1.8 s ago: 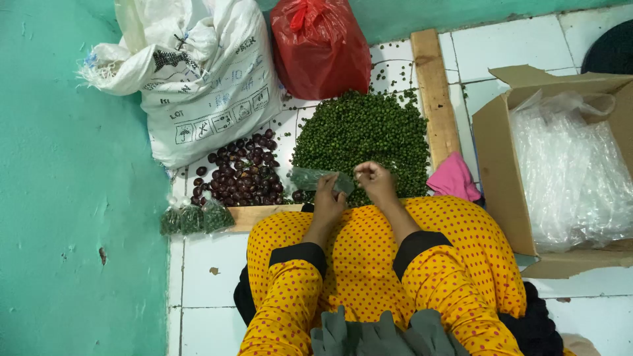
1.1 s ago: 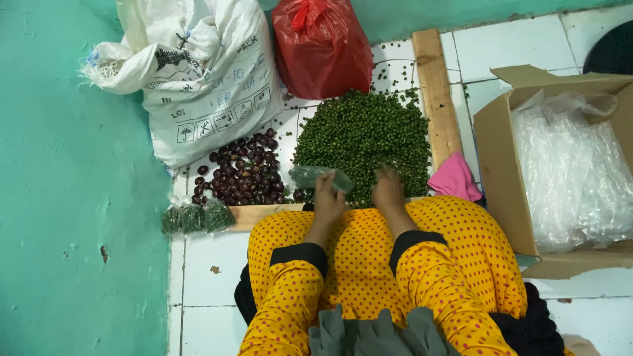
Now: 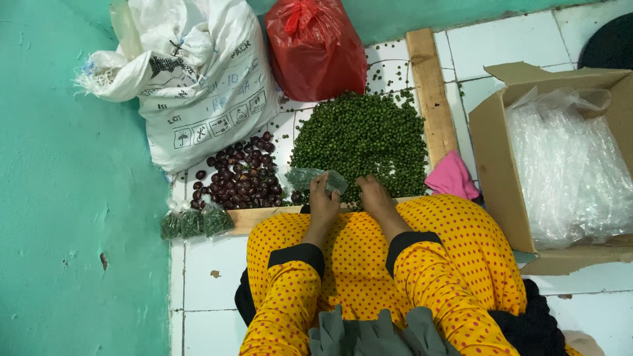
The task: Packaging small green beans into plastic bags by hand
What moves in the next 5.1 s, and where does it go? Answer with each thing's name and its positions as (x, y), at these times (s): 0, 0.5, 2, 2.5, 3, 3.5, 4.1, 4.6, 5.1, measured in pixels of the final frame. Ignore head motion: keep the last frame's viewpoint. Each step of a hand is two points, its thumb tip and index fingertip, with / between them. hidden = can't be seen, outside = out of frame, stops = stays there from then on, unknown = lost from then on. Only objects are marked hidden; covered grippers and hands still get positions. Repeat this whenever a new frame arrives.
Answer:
right hand: (360, 193)/(357, 181) (355, 181)/(351, 175) (373, 188)/(373, 174) (370, 182)/(366, 176) (360, 180)/(356, 173) (344, 191)/(338, 185) (341, 193)/(337, 182) (376, 161)/(382, 161) (371, 186)/(367, 184)

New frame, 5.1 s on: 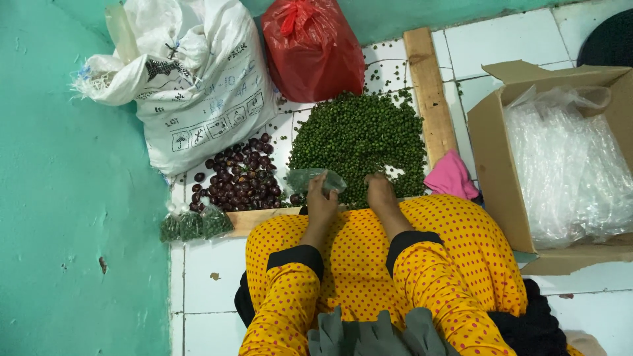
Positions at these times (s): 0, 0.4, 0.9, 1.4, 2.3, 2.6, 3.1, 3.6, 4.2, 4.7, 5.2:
small clear plastic bag of green beans: (314, 181) (314, 181) (314, 181) (300, 179) (310, 183) (310, 183) (310, 184) (307, 180) (309, 181) stops
left hand: (331, 191)/(326, 172) (331, 192)/(326, 172) (332, 193)/(327, 173) (312, 186)/(297, 172) (332, 197)/(328, 178) (337, 198)/(331, 179) (337, 198)/(334, 179) (323, 191)/(309, 173) (324, 191)/(315, 172) (327, 193)/(320, 174) (333, 198)/(331, 179)
right hand: (371, 187)/(367, 185) (360, 193)/(359, 186) (345, 182)/(342, 173) (367, 174)/(360, 167) (360, 184)/(358, 178) (341, 187)/(337, 178) (335, 190)/(333, 186) (366, 178)/(367, 167) (355, 191)/(353, 186) (358, 186)/(354, 183) (359, 192)/(354, 185)

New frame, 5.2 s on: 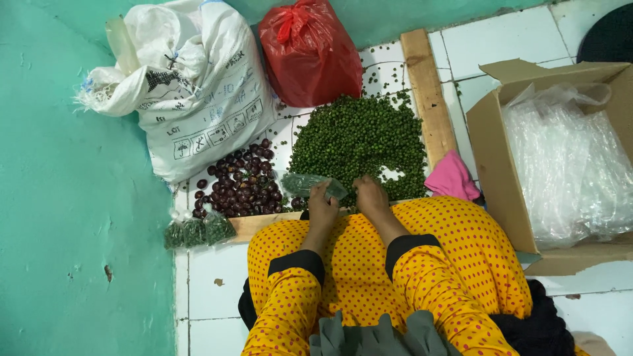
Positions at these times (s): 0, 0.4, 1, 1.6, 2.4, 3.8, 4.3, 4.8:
small clear plastic bag of green beans: (313, 185) (312, 185) (311, 184) (293, 184) (306, 185) stops
left hand: (333, 200)/(330, 181) (331, 196)/(328, 178) (330, 196)/(324, 176) (301, 192)/(284, 177) (331, 195)/(323, 174) (323, 192)/(311, 172) stops
right hand: (359, 193)/(354, 186) (358, 190)/(355, 185) (350, 178)/(346, 169) (375, 176)/(367, 167) (363, 188)/(360, 185) (364, 206)/(365, 214) (348, 181)/(350, 177) (360, 223)/(354, 216)

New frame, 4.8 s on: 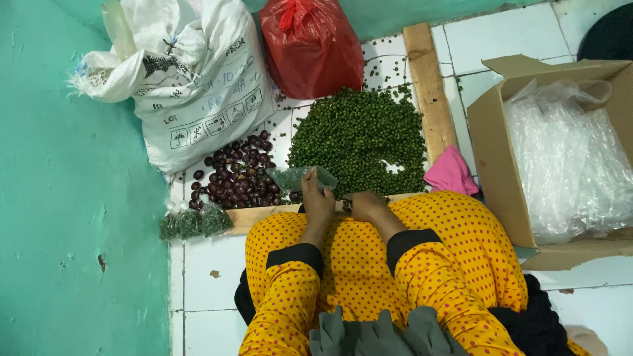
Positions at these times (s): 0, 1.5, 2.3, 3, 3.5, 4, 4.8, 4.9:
left hand: (324, 187)/(312, 167) (325, 188)/(317, 169) (327, 190)/(322, 171) (327, 188)/(320, 169) (332, 190)/(328, 170) (316, 185)/(304, 165) (326, 188)/(322, 170) (329, 190)/(325, 171)
right hand: (358, 216)/(352, 209) (364, 194)/(362, 188) (358, 195)/(356, 188) (344, 183)/(341, 176) (339, 181)/(330, 178) (361, 190)/(358, 173) (348, 179)/(346, 176) (344, 176)/(340, 174)

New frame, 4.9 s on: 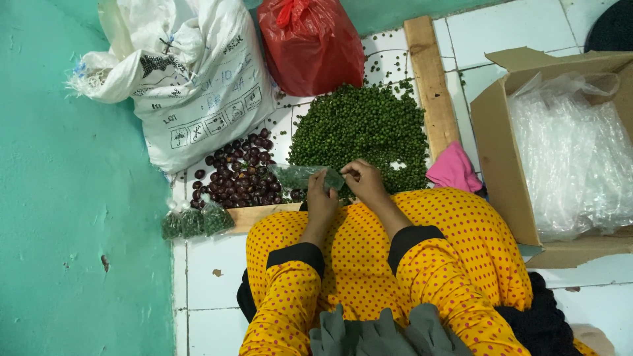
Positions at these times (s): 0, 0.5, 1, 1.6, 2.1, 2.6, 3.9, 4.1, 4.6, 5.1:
small clear plastic bag of green beans: (308, 177) (300, 175) (297, 173) (308, 178) (308, 177) (311, 177) (311, 178) (312, 178) (309, 177) (294, 176)
left hand: (332, 189)/(327, 170) (319, 182)/(305, 163) (318, 181)/(304, 162) (333, 193)/(327, 172) (338, 192)/(334, 171) (332, 188)/(326, 168) (336, 190)/(331, 170) (336, 191)/(330, 170) (339, 191)/(331, 169) (307, 181)/(286, 167)
right hand: (347, 175)/(342, 172) (368, 169)/(366, 163) (369, 186)/(364, 180) (352, 176)/(347, 169) (341, 185)/(335, 180) (351, 172)/(345, 168) (358, 179)/(355, 173) (356, 178)/(354, 171) (340, 181)/(333, 173) (370, 180)/(373, 165)

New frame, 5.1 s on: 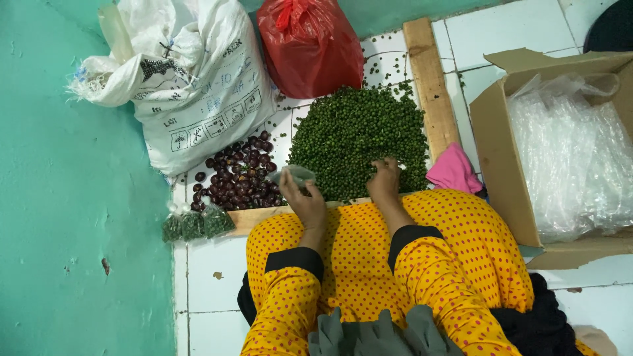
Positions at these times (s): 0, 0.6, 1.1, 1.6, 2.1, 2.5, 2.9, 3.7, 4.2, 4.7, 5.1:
small clear plastic bag of green beans: (294, 177) (310, 177) (309, 178) (302, 177) (308, 178) (309, 179) (308, 179) (309, 179) (310, 179) (307, 178) (328, 174)
left hand: (307, 182)/(285, 168) (334, 191)/(328, 170) (335, 191)/(328, 170) (322, 184)/(308, 164) (333, 191)/(325, 171) (333, 191)/(325, 170) (335, 193)/(329, 171) (338, 197)/(335, 178) (332, 188)/(328, 173) (320, 184)/(314, 168) (323, 178)/(328, 171)
right hand: (370, 181)/(373, 166) (361, 186)/(360, 183) (341, 180)/(336, 176) (366, 185)/(369, 172) (357, 185)/(356, 182) (346, 182)/(342, 180) (342, 185)/(339, 182) (341, 188)/(338, 185) (349, 183)/(340, 179) (336, 183)/(332, 181) (351, 162)/(349, 159)

